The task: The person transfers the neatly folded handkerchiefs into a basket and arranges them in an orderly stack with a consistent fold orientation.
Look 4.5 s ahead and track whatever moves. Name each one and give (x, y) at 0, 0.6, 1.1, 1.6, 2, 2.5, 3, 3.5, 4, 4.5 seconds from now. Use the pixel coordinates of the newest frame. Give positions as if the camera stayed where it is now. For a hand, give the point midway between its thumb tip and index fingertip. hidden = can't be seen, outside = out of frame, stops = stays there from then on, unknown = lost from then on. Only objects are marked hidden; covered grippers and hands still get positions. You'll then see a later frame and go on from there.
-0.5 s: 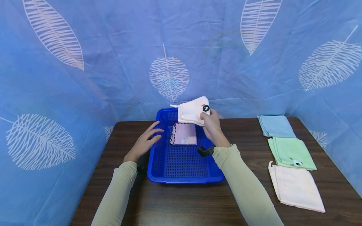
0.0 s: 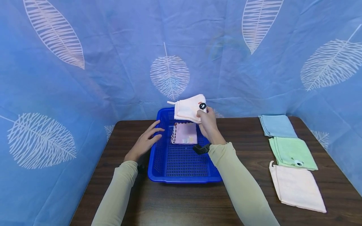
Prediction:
pale pink handkerchief with black emblem: (190, 109) (186, 112) (186, 115) (185, 118) (183, 121) (181, 123) (179, 125) (180, 128) (181, 130) (182, 131)
right hand: (204, 110) (200, 113) (200, 116) (200, 117) (196, 121) (194, 124) (191, 127) (189, 128) (189, 130) (195, 126)

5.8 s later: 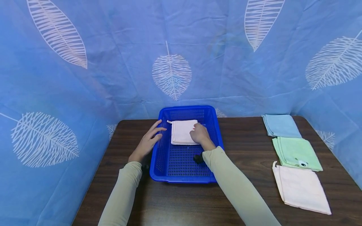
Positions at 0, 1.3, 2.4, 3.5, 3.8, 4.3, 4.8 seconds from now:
right hand: (198, 128) (192, 123) (202, 113) (225, 114) (230, 116) (239, 120) (250, 125)

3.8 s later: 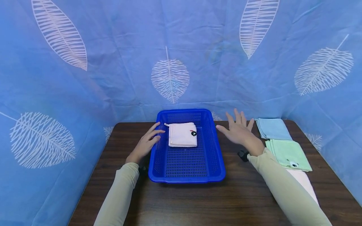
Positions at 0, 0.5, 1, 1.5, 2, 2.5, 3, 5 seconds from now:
right hand: (226, 118) (235, 122) (245, 127) (258, 133) (269, 140) (281, 150) (288, 162) unknown

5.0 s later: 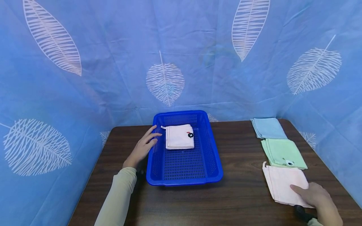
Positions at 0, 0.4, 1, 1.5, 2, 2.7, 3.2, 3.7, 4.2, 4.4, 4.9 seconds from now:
plain pale pink handkerchief: hidden hidden hidden (288, 180) (284, 175) (271, 163) (263, 154) (259, 148) (253, 141) (249, 138) (238, 134)

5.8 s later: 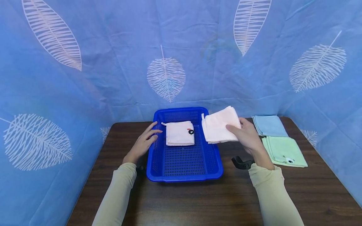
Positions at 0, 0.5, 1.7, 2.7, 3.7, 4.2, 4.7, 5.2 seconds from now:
plain pale pink handkerchief: (221, 126) (213, 123) (200, 120) (192, 117) (184, 115) (182, 118) (182, 120) (179, 123)
right hand: (233, 122) (225, 119) (211, 116) (203, 114) (196, 112) (195, 115) (195, 116) (192, 119)

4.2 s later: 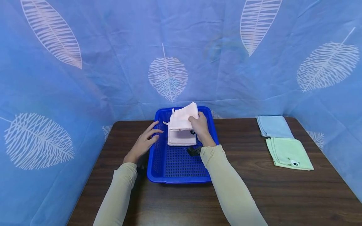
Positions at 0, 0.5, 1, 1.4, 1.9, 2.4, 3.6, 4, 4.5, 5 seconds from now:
plain pale pink handkerchief: (183, 118) (183, 120) (181, 123) (178, 126) (178, 128) (180, 129) stops
right hand: (197, 114) (197, 116) (193, 119) (190, 123) (191, 124) (194, 123) (193, 126) (191, 123) (192, 118) (194, 112)

